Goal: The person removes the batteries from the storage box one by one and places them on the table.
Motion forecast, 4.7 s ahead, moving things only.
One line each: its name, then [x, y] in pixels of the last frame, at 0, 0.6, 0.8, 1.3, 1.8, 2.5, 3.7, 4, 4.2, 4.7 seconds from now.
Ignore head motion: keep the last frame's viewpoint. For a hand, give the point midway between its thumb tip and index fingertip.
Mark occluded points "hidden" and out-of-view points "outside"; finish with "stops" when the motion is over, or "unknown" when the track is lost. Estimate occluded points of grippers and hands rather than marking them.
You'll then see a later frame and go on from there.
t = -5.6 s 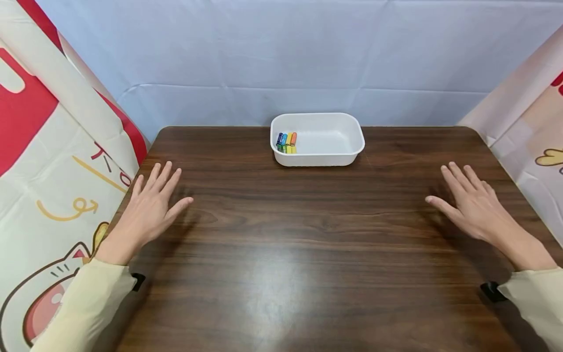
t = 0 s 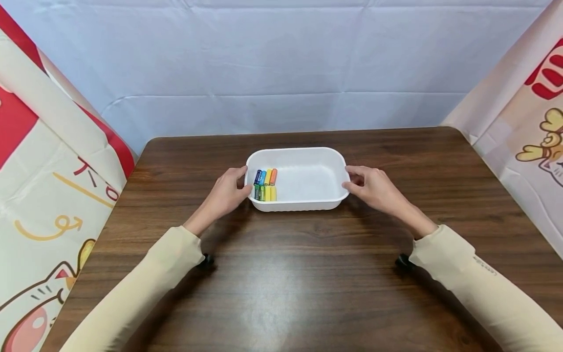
white plastic storage box: [297, 179] [295, 188] [295, 191] [294, 198] [290, 204] stops
left hand: [256, 175] [252, 185] [252, 188] [249, 197] [245, 204] stops
right hand: [350, 177] [350, 187] [350, 190] [349, 199] [348, 206] [346, 211] [311, 189] [293, 188] [284, 191] [272, 202]

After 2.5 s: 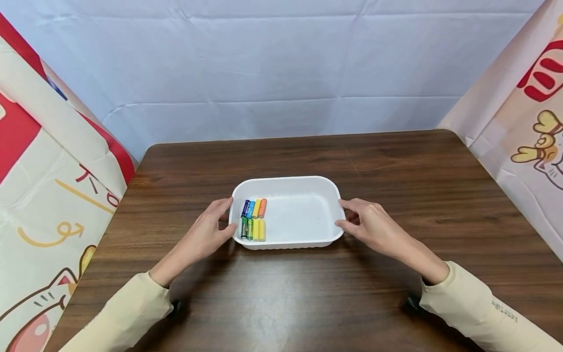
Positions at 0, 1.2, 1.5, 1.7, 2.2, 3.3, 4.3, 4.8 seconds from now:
orange battery: [262, 207] [262, 207] [262, 207] [262, 207] [262, 207] [262, 207] [265, 191] [323, 152]
right hand: [344, 213] [309, 192] [292, 191] [283, 194] [271, 206] [269, 211] [275, 198] [332, 162]

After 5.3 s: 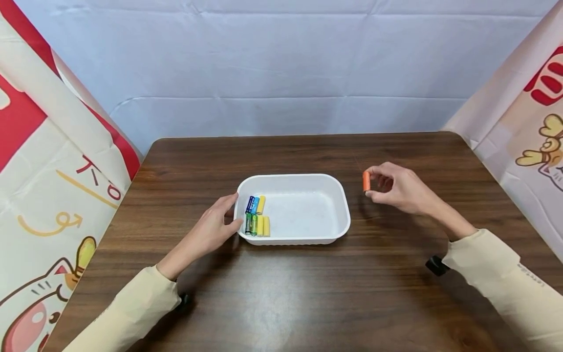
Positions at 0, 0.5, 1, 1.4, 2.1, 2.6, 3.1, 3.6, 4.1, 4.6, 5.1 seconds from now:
orange battery: [366, 181] [358, 199] [355, 202] stops
right hand: [372, 186] [364, 202] [363, 204] [363, 203] [363, 203] [349, 179] [287, 211] [274, 224] [273, 226] [272, 225] [273, 221]

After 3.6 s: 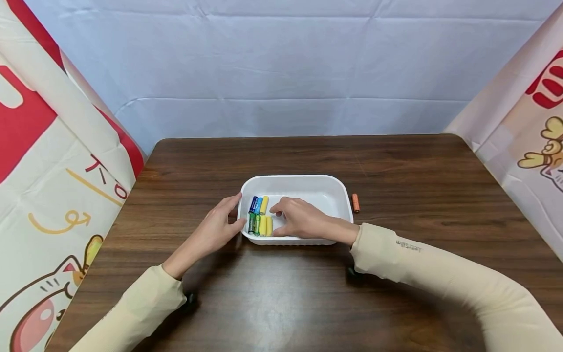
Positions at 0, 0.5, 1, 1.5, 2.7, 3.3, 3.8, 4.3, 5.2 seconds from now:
yellow battery: [269, 226] [269, 226] [270, 224] [271, 220] [331, 168] [367, 164] [374, 179] [368, 196] [364, 202]
right hand: [277, 224] [276, 226] [274, 225] [276, 221] [336, 174] [371, 170] [378, 183] [373, 199] [369, 203]

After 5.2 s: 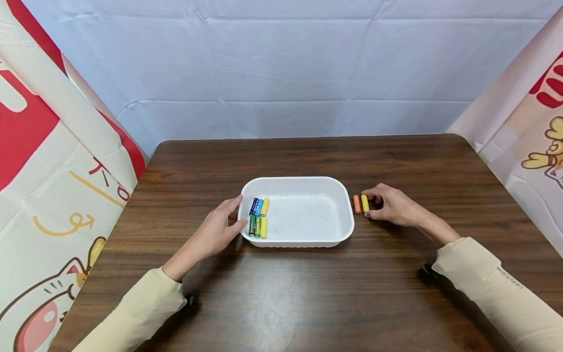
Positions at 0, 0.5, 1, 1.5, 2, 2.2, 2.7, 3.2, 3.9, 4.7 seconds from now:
right hand: [370, 204] [371, 203] [371, 204] [371, 203] [362, 183] [346, 179] [296, 189] [280, 207] [276, 211] [273, 212]

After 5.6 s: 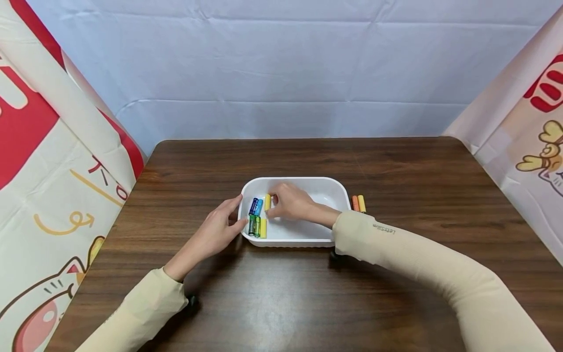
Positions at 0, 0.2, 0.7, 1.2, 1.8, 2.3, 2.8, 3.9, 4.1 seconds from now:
yellow battery: [267, 202] [274, 198] [314, 175] [361, 175] [372, 197] [371, 203] stops
right hand: [279, 210] [285, 205] [322, 180] [366, 181] [378, 199] [377, 203] [377, 203] [377, 203] [378, 198]

